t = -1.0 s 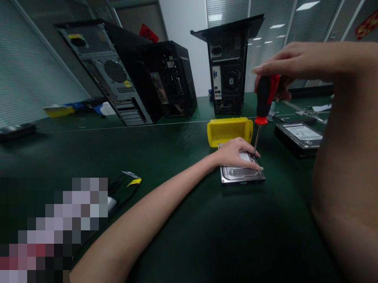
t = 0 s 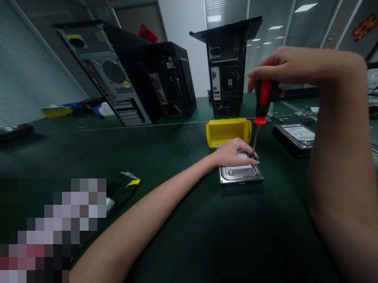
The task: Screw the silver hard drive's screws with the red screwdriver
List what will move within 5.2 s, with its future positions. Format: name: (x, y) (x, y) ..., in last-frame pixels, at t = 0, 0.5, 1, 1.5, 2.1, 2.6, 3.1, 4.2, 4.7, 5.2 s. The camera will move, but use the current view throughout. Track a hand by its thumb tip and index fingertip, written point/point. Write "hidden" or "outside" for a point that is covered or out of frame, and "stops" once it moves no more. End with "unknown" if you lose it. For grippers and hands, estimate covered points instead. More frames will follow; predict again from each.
right hand: (248, 78)/(253, 92) (248, 70)/(250, 93) (253, 81)/(253, 91) (256, 71)/(256, 92) (259, 80)/(258, 92) (248, 76)/(271, 96) (256, 75)/(249, 89) (255, 73)/(244, 90) (251, 79)/(247, 89) (250, 81)/(253, 92)

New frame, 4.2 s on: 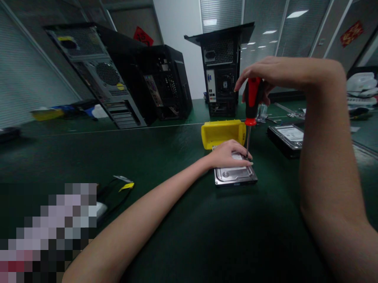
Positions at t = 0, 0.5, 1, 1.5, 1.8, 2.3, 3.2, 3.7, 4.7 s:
right hand: (246, 78)/(237, 94) (243, 84)/(240, 93) (241, 86)/(245, 97) (249, 75)/(248, 96) (247, 76)/(250, 94) (238, 81)/(254, 98) (233, 85)/(235, 92) (234, 83)/(241, 98) (240, 86)/(243, 97)

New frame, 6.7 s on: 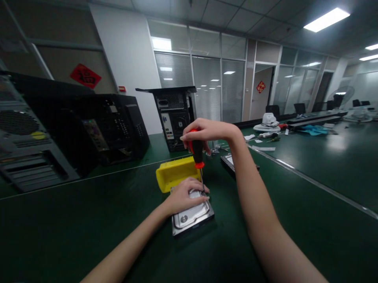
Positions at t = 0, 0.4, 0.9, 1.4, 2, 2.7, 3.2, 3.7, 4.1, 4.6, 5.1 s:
red and black screwdriver: (199, 160) (198, 162) (197, 163) (198, 162) (197, 163) (198, 165) (200, 166) (200, 167) (200, 165) (199, 163) (212, 165)
left hand: (208, 199)/(209, 193) (208, 200)/(209, 194) (209, 201)/(209, 195) (209, 202)/(210, 196) (209, 203)/(210, 198) (208, 206)/(209, 201) (208, 209)/(209, 203) (209, 208)/(210, 202) (209, 208)/(210, 202) (195, 183)/(203, 181) (163, 186)/(176, 191)
right hand: (183, 141)/(188, 149) (182, 143)/(185, 150) (182, 144)/(186, 149) (182, 144)/(187, 148) (183, 147)/(189, 148) (186, 152)/(193, 149) (192, 156)/(194, 151) (191, 154)/(192, 149) (190, 153)/(191, 148) (188, 152)/(190, 144) (206, 154)/(208, 140)

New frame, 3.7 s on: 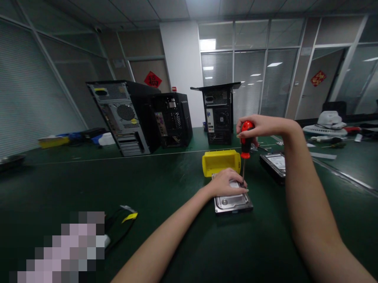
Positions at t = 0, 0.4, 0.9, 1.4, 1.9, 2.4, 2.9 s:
red and black screwdriver: (245, 153) (245, 151) (244, 149) (258, 153) (261, 156) (257, 158) (257, 158)
left hand: (248, 192)/(247, 188) (248, 192)/(248, 188) (237, 167)/(243, 168) (210, 163)/(218, 171) (241, 177)/(239, 170) (65, 86)/(133, 89) (191, 144)/(193, 141)
right hand: (239, 140)/(239, 135) (238, 139)/(237, 135) (235, 138)/(237, 132) (254, 141)/(256, 128) (261, 134)/(261, 133) (258, 133)/(258, 130) (259, 134)/(256, 132)

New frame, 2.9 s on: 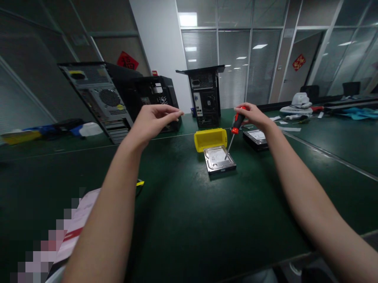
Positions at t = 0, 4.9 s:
red and black screwdriver: (235, 130) (227, 126)
left hand: (182, 115)/(183, 114) (221, 176)/(209, 154)
right hand: (236, 110)/(235, 110) (225, 114)/(228, 106)

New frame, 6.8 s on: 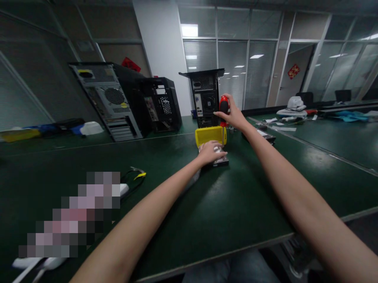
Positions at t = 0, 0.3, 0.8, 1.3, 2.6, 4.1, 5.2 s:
right hand: (216, 115)/(221, 97) (220, 101)/(222, 100) (222, 101)/(226, 99) (227, 97)/(229, 100) (223, 93)/(216, 101) (214, 98)/(218, 101) (218, 98)/(221, 100)

